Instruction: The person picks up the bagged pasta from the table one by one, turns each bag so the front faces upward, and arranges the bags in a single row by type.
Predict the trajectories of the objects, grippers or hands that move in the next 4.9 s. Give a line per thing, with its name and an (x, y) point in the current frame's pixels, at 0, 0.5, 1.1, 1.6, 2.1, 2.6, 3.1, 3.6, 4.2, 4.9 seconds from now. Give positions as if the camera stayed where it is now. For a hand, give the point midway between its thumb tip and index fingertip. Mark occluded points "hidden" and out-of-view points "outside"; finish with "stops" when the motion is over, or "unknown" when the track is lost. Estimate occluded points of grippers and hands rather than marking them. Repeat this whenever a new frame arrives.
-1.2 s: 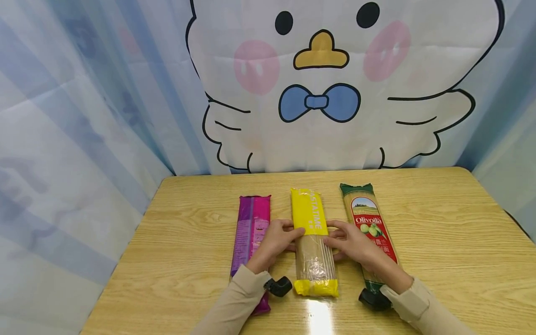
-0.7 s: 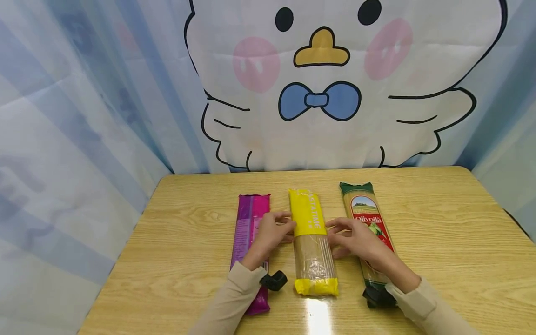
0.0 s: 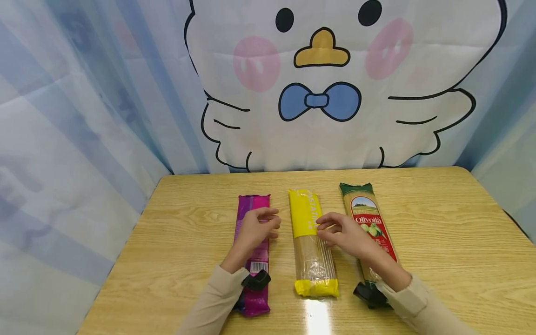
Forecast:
left hand: (281, 214) (268, 215) (255, 215) (242, 217) (235, 220) (235, 224) (238, 227) stops
right hand: (317, 227) (305, 228) (292, 231) (281, 235) (274, 239) (269, 243) (268, 243) stops

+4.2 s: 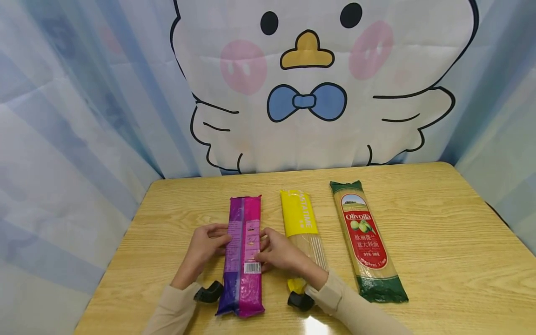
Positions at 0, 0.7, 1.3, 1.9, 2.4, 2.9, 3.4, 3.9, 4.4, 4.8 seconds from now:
pink and purple pasta bag: (244, 250) (244, 249) (248, 247) (247, 246) (246, 244) (247, 243) stops
left hand: (233, 230) (233, 228) (240, 218) (243, 217) (242, 216) (244, 213) (245, 212) (246, 212) (244, 211) (240, 211)
right hand: (257, 247) (257, 243) (256, 237) (253, 238) (253, 237) (259, 232) stops

